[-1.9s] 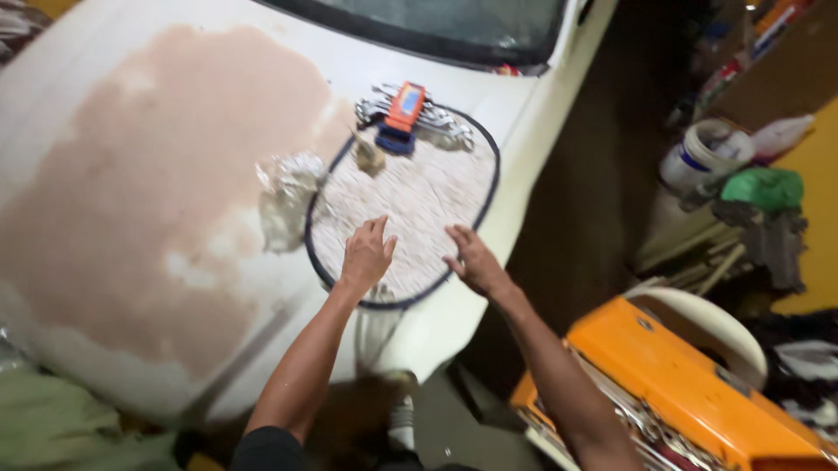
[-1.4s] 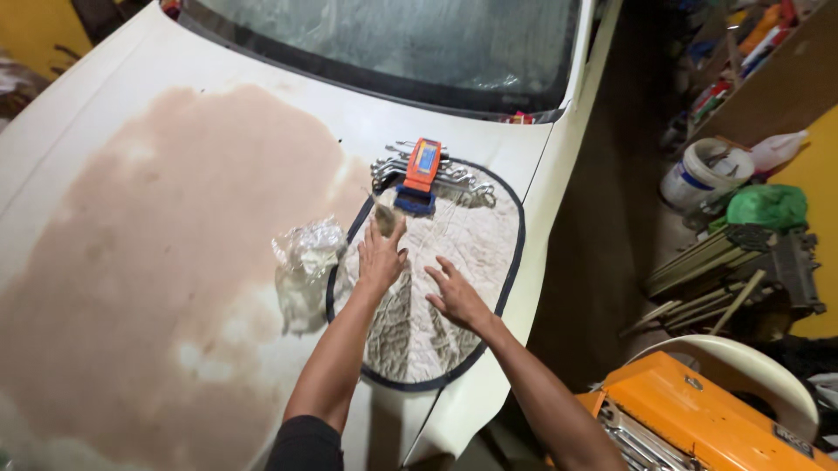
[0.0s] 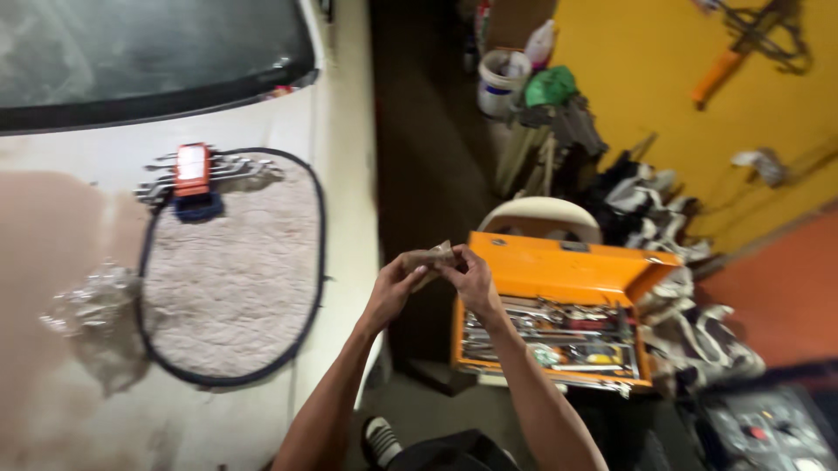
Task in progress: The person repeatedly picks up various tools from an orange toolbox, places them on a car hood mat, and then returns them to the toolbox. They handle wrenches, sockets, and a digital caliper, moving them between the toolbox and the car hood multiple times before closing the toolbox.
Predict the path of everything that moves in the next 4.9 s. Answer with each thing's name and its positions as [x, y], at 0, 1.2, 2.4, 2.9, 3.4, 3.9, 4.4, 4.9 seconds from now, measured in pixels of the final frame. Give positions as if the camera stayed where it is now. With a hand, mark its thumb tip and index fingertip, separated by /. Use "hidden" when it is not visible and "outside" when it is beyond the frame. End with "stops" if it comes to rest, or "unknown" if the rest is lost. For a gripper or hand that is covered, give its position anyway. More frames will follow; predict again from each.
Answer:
small brownish plastic packet: [428, 259] [603, 349] [579, 363] [577, 363] [578, 356] hidden hidden hidden
left hand: [424, 268]/[428, 256] [577, 353]/[572, 344] [574, 381]/[569, 358] [568, 385]/[563, 362] [551, 352]/[542, 328] [512, 327]/[495, 304] [405, 333]/[384, 316] [231, 337]/[209, 326]
right hand: [439, 265]/[441, 257] [611, 357]/[614, 344] [590, 373]/[582, 360] [582, 375]/[583, 364] [600, 366]/[599, 350] [564, 327]/[568, 302] [460, 323]/[454, 298] [308, 334]/[296, 311]

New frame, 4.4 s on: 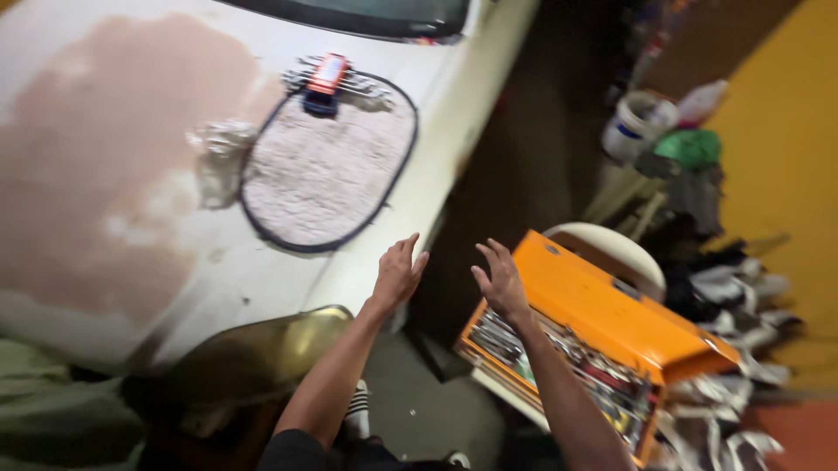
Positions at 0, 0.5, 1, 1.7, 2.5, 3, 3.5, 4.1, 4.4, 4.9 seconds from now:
clear crinkled plastic bag of parts: [220, 154] [220, 154] [252, 142] [281, 143] [485, 246] [575, 301] [573, 337] [606, 310] [601, 315] [602, 320]
left hand: [425, 254]/[415, 233] [297, 196]/[286, 180] [244, 147]/[237, 161] [270, 151]/[275, 147] [464, 229]/[457, 208] [562, 304]/[544, 285] [560, 322]/[562, 297] [592, 319]/[592, 308] [592, 319]/[587, 321] [576, 320]/[579, 321]
right hand: [474, 268]/[481, 246] [351, 217]/[351, 195] [323, 205]/[322, 189] [322, 192]/[326, 175] [492, 260]/[502, 249] [570, 324]/[594, 309] [599, 351]/[583, 334] [598, 324]/[621, 326] [594, 330]/[592, 320] [604, 352]/[590, 336]

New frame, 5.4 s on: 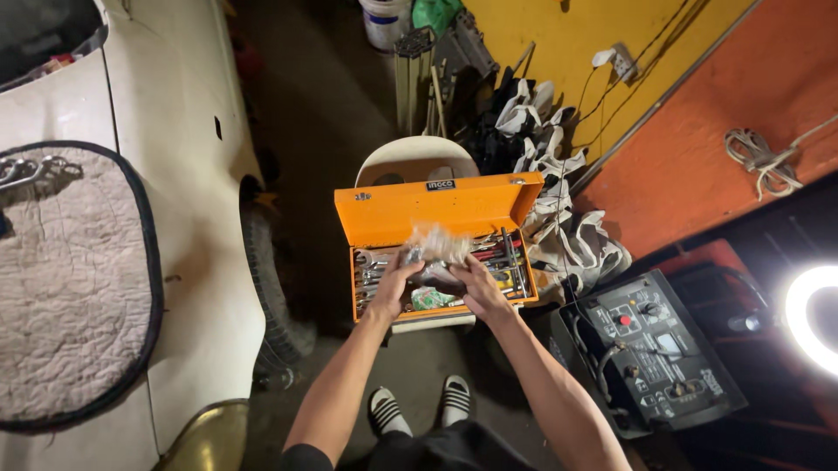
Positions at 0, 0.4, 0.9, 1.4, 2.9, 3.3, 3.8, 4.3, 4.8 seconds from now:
clear crinkled plastic bag of parts: [437, 250] [449, 292] [471, 265] [470, 226] [467, 272] [480, 280] [463, 284] [458, 289] [457, 289]
left hand: [422, 266]/[419, 247] [421, 275]/[427, 269] [451, 285]/[449, 264] [456, 225]/[458, 213] [454, 265]/[450, 264] [475, 281]/[469, 264] [456, 296]/[458, 278] [448, 294]/[450, 288] [448, 296]/[454, 287]
right hand: [459, 278]/[455, 257] [484, 291]/[474, 293] [487, 259]/[474, 252] [496, 206]/[473, 227] [481, 265]/[481, 254] [494, 276]/[492, 267] [473, 280]/[468, 273] [469, 289]/[463, 286] [470, 291]/[465, 285]

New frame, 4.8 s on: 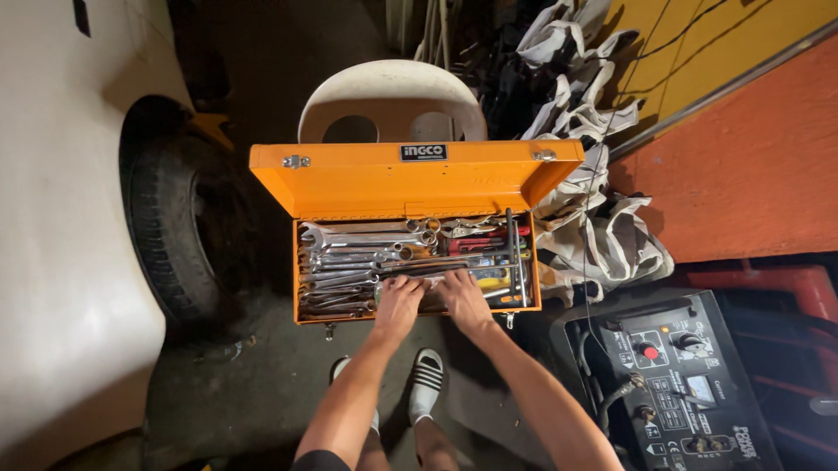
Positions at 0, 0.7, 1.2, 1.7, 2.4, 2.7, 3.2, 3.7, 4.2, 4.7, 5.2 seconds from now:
wrench set in orange and blue holder: hidden hidden hidden outside outside outside outside outside outside outside [34, 287]
left hand: [417, 296]/[426, 283] [409, 296]/[417, 282] [384, 292]/[367, 263] [215, 313]/[157, 282] outside outside outside outside outside outside [60, 230]/[105, 208]
right hand: [447, 295]/[440, 286] [451, 297]/[443, 276] [437, 294]/[440, 259] [319, 293]/[319, 235] outside outside outside outside outside outside [198, 280]/[209, 248]

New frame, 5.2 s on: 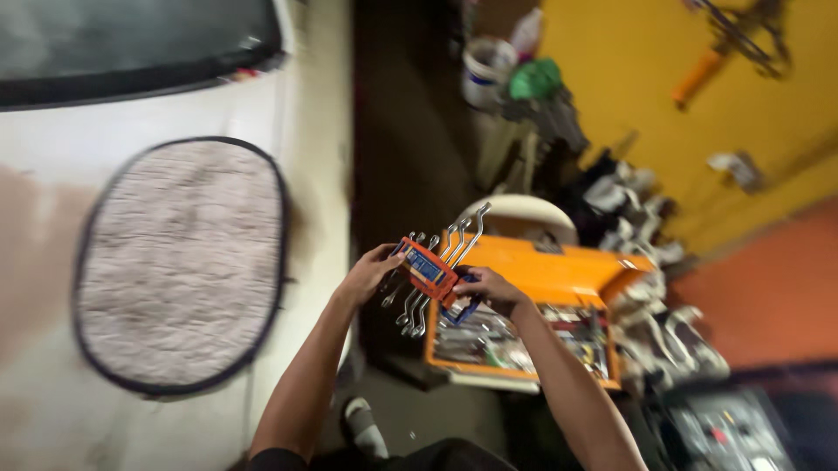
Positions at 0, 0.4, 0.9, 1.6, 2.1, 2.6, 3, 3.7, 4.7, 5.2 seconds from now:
wrench set in orange and blue holder: [427, 271] [517, 307] [519, 322] [503, 310] [505, 308] [515, 310] stops
orange toolbox lid: [543, 272] [543, 272] [543, 272] [543, 272] [543, 272] [543, 272] [522, 259] [524, 260] [538, 260] [538, 260]
left hand: [402, 253]/[406, 248] [487, 285]/[484, 282] [478, 334]/[472, 326] [471, 325]/[463, 314] [474, 333]/[461, 311] [457, 289]/[448, 289] [441, 228]/[433, 221] [445, 236]/[432, 225] [476, 368]/[476, 371] [465, 365]/[463, 360]
right hand: [455, 290]/[448, 278] [537, 333]/[524, 319] [522, 344]/[515, 336] [506, 333]/[503, 332] [509, 330]/[524, 316] [540, 318]/[546, 313] [632, 251]/[641, 242] [617, 260]/[627, 249] [525, 377]/[522, 373] [537, 369]/[537, 364]

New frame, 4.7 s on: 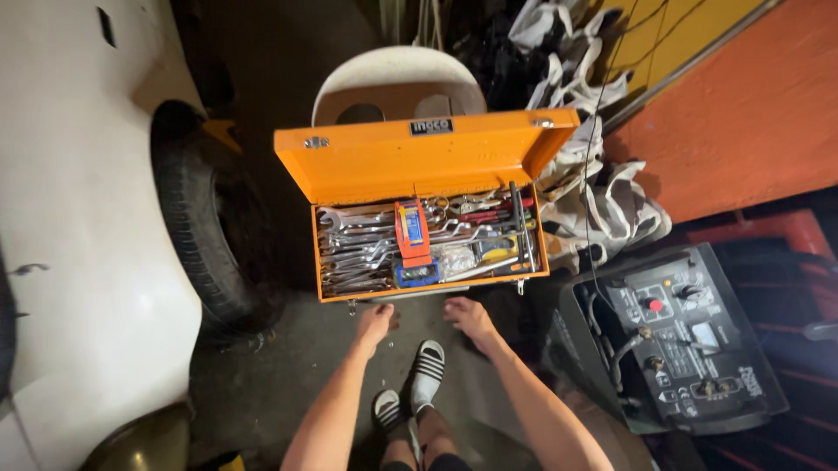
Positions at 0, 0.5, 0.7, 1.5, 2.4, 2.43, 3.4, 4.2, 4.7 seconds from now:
orange toolbox lid: [426, 157] [426, 157] [426, 157] [426, 157] [426, 157] [426, 157] [431, 168] [435, 164] [448, 192]
orange toolbox drawer of tools: [432, 296] [441, 289] [441, 290] [444, 310] [445, 320] [446, 324] [444, 337] stops
left hand: [391, 304]/[394, 305] [383, 299]/[383, 291] [381, 303]/[385, 300] [384, 340]/[392, 346] [382, 355]/[385, 359] [381, 352]/[383, 355] [289, 195]/[284, 175] [299, 158]/[280, 148] [300, 214]/[294, 206]
right hand: [449, 304]/[447, 299] [468, 288]/[469, 280] [472, 293]/[472, 289] [474, 330]/[470, 330] [481, 353]/[477, 347] [481, 352]/[479, 345] [522, 206]/[536, 180] [567, 137]/[581, 128] [590, 195]/[601, 189]

